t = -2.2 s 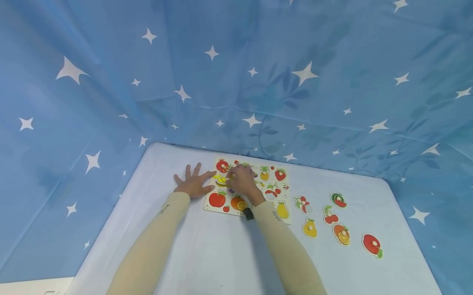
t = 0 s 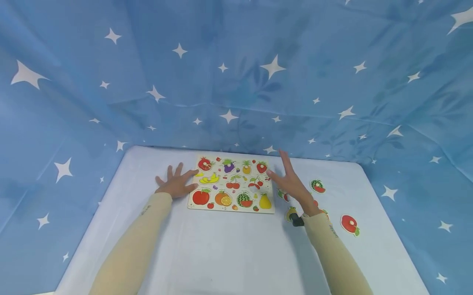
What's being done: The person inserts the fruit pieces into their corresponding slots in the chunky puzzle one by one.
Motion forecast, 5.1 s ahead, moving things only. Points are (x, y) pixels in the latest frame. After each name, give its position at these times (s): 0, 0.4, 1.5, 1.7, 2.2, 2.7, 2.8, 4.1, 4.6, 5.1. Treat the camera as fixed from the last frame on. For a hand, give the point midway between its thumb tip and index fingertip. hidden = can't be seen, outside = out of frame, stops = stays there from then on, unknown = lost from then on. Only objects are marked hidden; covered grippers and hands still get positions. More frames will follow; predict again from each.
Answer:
red cherry pair puzzle piece: (310, 201) (310, 201) (310, 201) (310, 201) (310, 201) (306, 200) (305, 199) (271, 185) (254, 182) (237, 181)
right hand: (278, 160) (311, 172) (313, 198) (311, 201) (310, 201) (308, 198) (308, 197) (273, 184) (256, 181) (240, 180)

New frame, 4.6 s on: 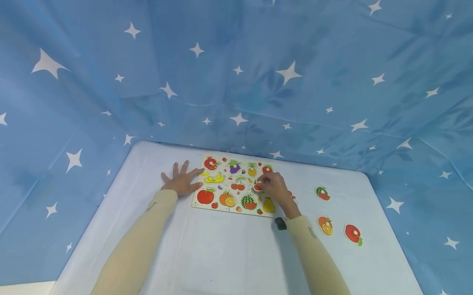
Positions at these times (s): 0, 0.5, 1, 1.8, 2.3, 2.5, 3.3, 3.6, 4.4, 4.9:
red cherry pair puzzle piece: (259, 185) (242, 183) (236, 183) stops
right hand: (261, 184) (246, 182) (239, 183) (238, 183) (245, 158) (261, 156) (303, 171) (307, 179) (294, 197) (294, 198)

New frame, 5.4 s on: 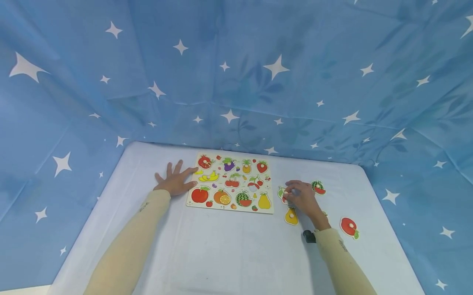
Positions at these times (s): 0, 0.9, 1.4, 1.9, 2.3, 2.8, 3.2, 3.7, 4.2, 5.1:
red and white lychee puzzle piece: (285, 195) (278, 190) (267, 185) (257, 184) stops
right hand: (289, 195) (283, 189) (273, 184) (263, 182) (259, 182) (258, 183) (259, 184) (257, 182) (267, 168) (322, 183)

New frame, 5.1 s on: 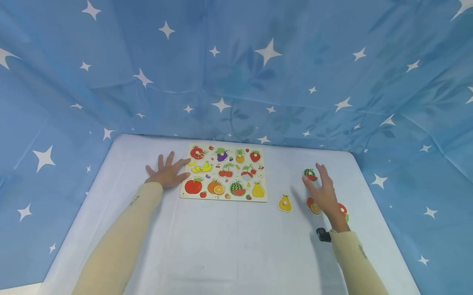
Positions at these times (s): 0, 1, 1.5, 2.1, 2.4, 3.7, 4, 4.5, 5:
red apple puzzle piece: (341, 211) (341, 211) (339, 211) (335, 209) (326, 204) (279, 178) (264, 175) (242, 172) (219, 174)
right hand: (315, 170) (353, 205) (346, 213) (343, 209) (333, 204) (283, 177) (268, 174) (245, 171) (223, 174)

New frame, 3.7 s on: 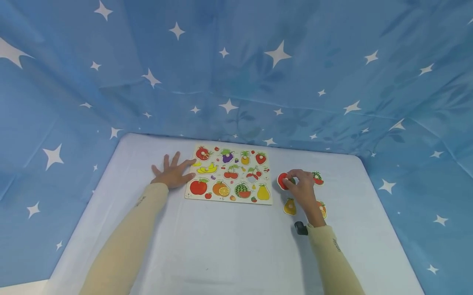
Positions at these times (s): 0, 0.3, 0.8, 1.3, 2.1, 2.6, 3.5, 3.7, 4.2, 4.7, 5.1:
red apple puzzle piece: (285, 181) (270, 178) (248, 174) (225, 176) (198, 185) stops
right hand: (289, 180) (274, 177) (251, 173) (228, 175) (200, 184) (198, 185) (196, 178) (198, 174) (228, 169) (263, 173) (307, 180)

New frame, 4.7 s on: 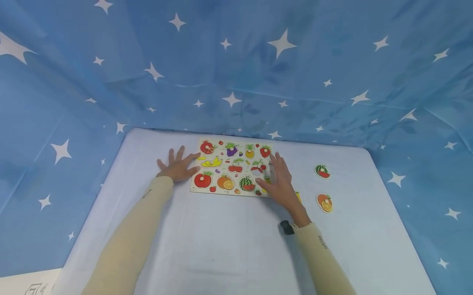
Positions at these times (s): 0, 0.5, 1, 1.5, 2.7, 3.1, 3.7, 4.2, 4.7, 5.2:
orange fruit puzzle piece: (324, 203) (324, 203) (324, 203) (325, 203) (321, 197) (312, 189) (285, 181) (259, 175) (239, 173) (226, 181)
right hand: (268, 167) (312, 173) (338, 188) (332, 200) (327, 196) (317, 187) (290, 178) (263, 174) (242, 172) (229, 179)

